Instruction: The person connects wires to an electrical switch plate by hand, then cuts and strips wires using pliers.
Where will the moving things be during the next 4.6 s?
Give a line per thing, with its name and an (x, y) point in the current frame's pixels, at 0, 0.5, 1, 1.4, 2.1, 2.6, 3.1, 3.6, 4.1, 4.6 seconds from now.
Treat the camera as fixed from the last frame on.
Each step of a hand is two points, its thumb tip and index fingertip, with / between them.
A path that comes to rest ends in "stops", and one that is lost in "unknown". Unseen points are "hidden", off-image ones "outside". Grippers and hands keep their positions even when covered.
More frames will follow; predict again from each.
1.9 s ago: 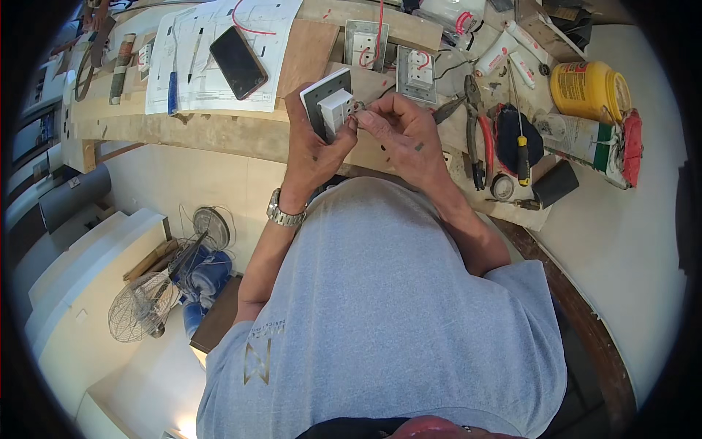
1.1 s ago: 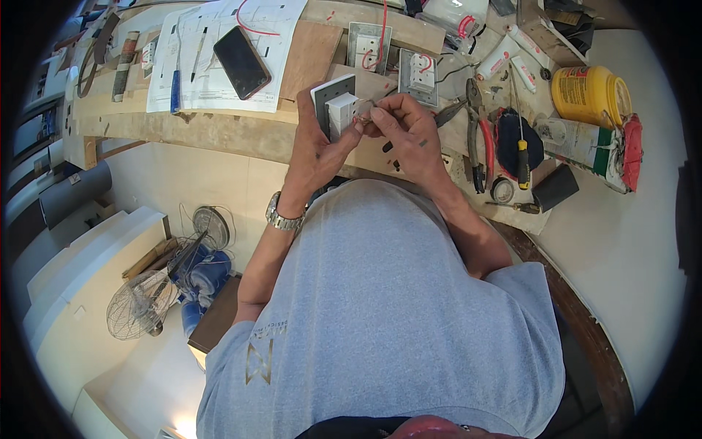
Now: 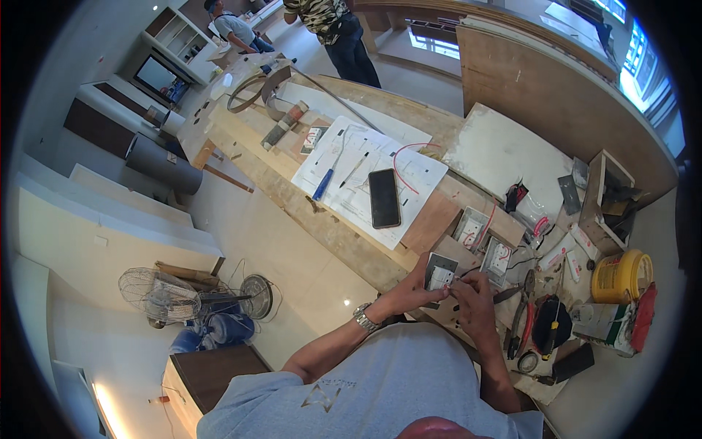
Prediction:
grey and white switch plate: (440, 275) (440, 290) (437, 280) (437, 285) (438, 284) (438, 283) (440, 282) (442, 279) (437, 283) (439, 275)
short black wire: (465, 274) (468, 284) (451, 282) (455, 284) (455, 283) (456, 282) (457, 282) (470, 276) (472, 275) (456, 282)
left hand: (450, 290)/(443, 261) (447, 310)/(444, 270) (444, 293)/(444, 260) (445, 297)/(445, 266) (444, 295)/(445, 265) (438, 286)/(445, 264) (443, 287)/(444, 259) stops

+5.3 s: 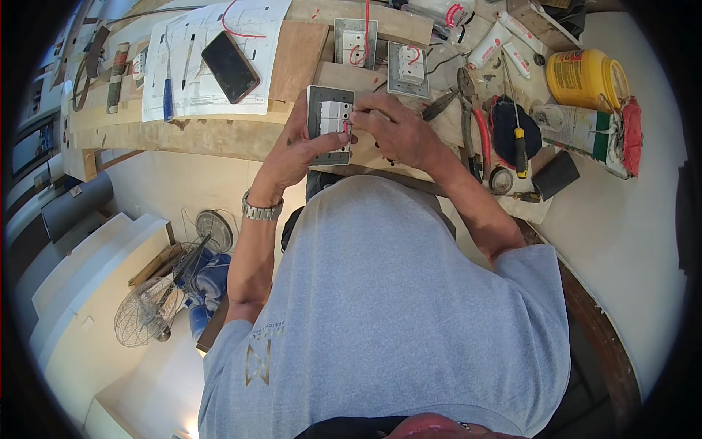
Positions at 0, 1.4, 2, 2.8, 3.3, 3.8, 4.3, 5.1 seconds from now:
grey and white switch plate: (331, 124) (337, 120) (357, 92) stops
short black wire: (371, 94) (373, 92) (388, 91) (371, 100) (369, 97) (358, 105) (358, 102) (307, 109)
yellow and black long-nose pliers: (428, 114) (428, 114) (428, 114) (428, 114) (428, 110) (446, 131) (438, 142) (415, 138)
left hand: (346, 135)/(335, 97) (351, 120)/(339, 96) (347, 85)/(345, 62) (360, 104)/(360, 98) (365, 109)/(361, 109) (358, 109)/(356, 99) (356, 107)/(354, 96) (310, 118)/(308, 110)
right hand: (367, 133)/(355, 119) (386, 76)/(381, 80) (395, 97)/(382, 96) (404, 118)/(422, 105) (406, 144)/(424, 118) (431, 144)/(440, 139) (428, 149)/(410, 150) (404, 177)/(406, 134)

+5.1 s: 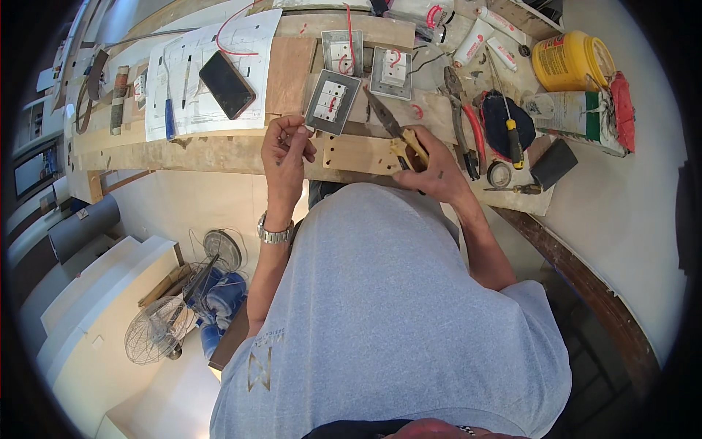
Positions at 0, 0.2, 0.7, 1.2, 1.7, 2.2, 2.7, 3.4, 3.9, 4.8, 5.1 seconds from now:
short black wire: (301, 121) (315, 125) (317, 119) (327, 110) (329, 108) (331, 107) (336, 109) (344, 112) (343, 109) (345, 105) hidden
yellow and black long-nose pliers: (399, 134) (403, 129) (385, 142) (367, 134) (353, 130) (353, 129) (354, 127) (365, 133) stops
left hand: (304, 129)/(302, 122) (313, 128)/(314, 125) (317, 122)/(318, 119) (323, 113)/(319, 110) (327, 114)/(321, 108) (330, 117)/(325, 107) (334, 115)/(327, 110) (342, 118)/(338, 110) (340, 116)/(338, 108) (339, 117)/(339, 103) (332, 126)/(343, 106)
right hand: (400, 179)/(398, 137) (408, 168)/(401, 131) (388, 166)/(379, 161) (372, 147)/(358, 150) (364, 142)/(345, 143) (357, 144)/(344, 144) (356, 143)/(342, 144) (350, 147)/(356, 165) (354, 148)/(356, 153) (372, 133)/(353, 151) (374, 135)/(357, 153)

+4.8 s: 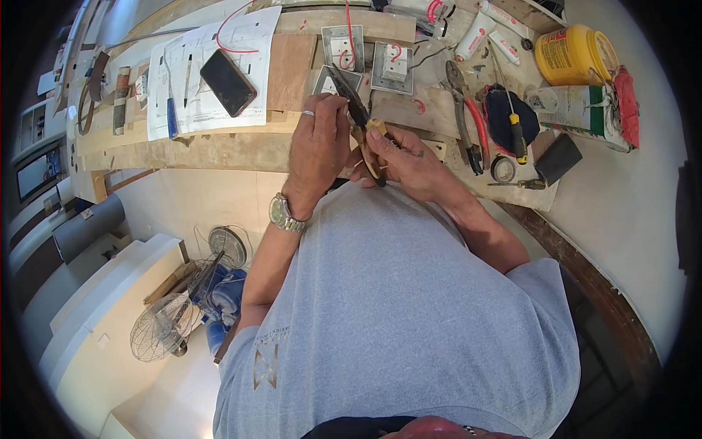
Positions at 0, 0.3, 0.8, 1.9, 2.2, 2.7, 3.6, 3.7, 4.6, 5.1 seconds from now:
short black wire: (347, 101) hidden hidden (344, 100) (351, 112) (366, 138) (343, 112) (342, 112) (351, 115) (358, 119)
yellow and black long-nose pliers: (366, 127) (368, 129) (370, 126) (377, 120) (383, 126) (393, 135) (425, 93) (425, 93) (373, 88) (380, 88)
left hand: (341, 113)/(340, 99) (334, 122)/(344, 101) (335, 122)/(348, 101) (346, 106)/(344, 106) (343, 121)/(347, 122) (355, 131)/(357, 141) (330, 114)/(339, 109) (328, 114)/(337, 107) (337, 117)/(345, 110) (339, 118)/(356, 119)
right hand: (373, 129)/(355, 146) (376, 131)/(360, 149) (373, 129)/(363, 152) (371, 134)/(384, 130) (383, 142)/(392, 122) (394, 145)/(401, 131) (417, 112)/(432, 108) (421, 113)/(435, 109) (362, 117)/(366, 110) (373, 115)/(368, 115)

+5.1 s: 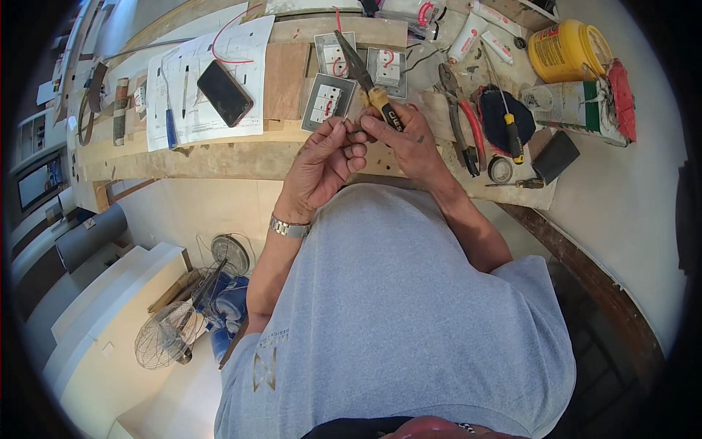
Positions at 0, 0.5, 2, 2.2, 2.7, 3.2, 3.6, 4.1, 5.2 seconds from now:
short black wire: (352, 125) (352, 126) (298, 94) (300, 94) (309, 92) (317, 94) (307, 91) (305, 106) (328, 107)
yellow and black long-nose pliers: (373, 93) (375, 98) (369, 124) (370, 124) (373, 130) (373, 131) (367, 127) (367, 139) (394, 114)
left hand: (333, 125)/(350, 126) (335, 127)/(350, 134) (296, 105)/(302, 100) (297, 106)/(304, 101) (308, 101)/(311, 100) (317, 104)/(319, 103) (299, 101)/(309, 97) (300, 114)/(303, 109) (321, 112)/(330, 113)
right hand: (367, 121)/(362, 121) (365, 131)/(359, 126) (375, 152)/(387, 131) (376, 151)/(389, 131) (375, 157)/(385, 140) (373, 162)/(387, 151) (370, 155)/(379, 146) (372, 168)/(370, 162) (389, 142)/(389, 129)

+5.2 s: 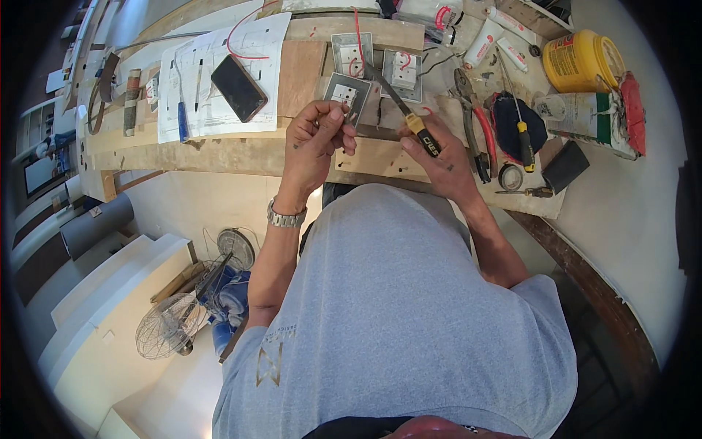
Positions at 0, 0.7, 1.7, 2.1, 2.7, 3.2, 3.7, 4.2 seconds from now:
short black wire: (343, 108) (363, 130) (389, 124) (387, 123) (368, 132) (351, 139) (360, 113) (364, 94)
yellow and black long-nose pliers: (409, 117) (367, 106) (437, 104) stops
left hand: (336, 112)/(345, 114) (364, 138)/(362, 139) (391, 129)/(388, 125) (377, 121)/(381, 120) (358, 131)/(365, 138) (342, 141)/(344, 151) (347, 118)/(341, 114) (352, 116)/(327, 95)
right hand: (403, 145)/(403, 132) (370, 133)/(375, 120) (436, 124)/(446, 107) (394, 127)/(394, 123) (372, 134)/(372, 132) (356, 146)/(354, 144) (374, 113)/(369, 115) (368, 96)/(369, 105)

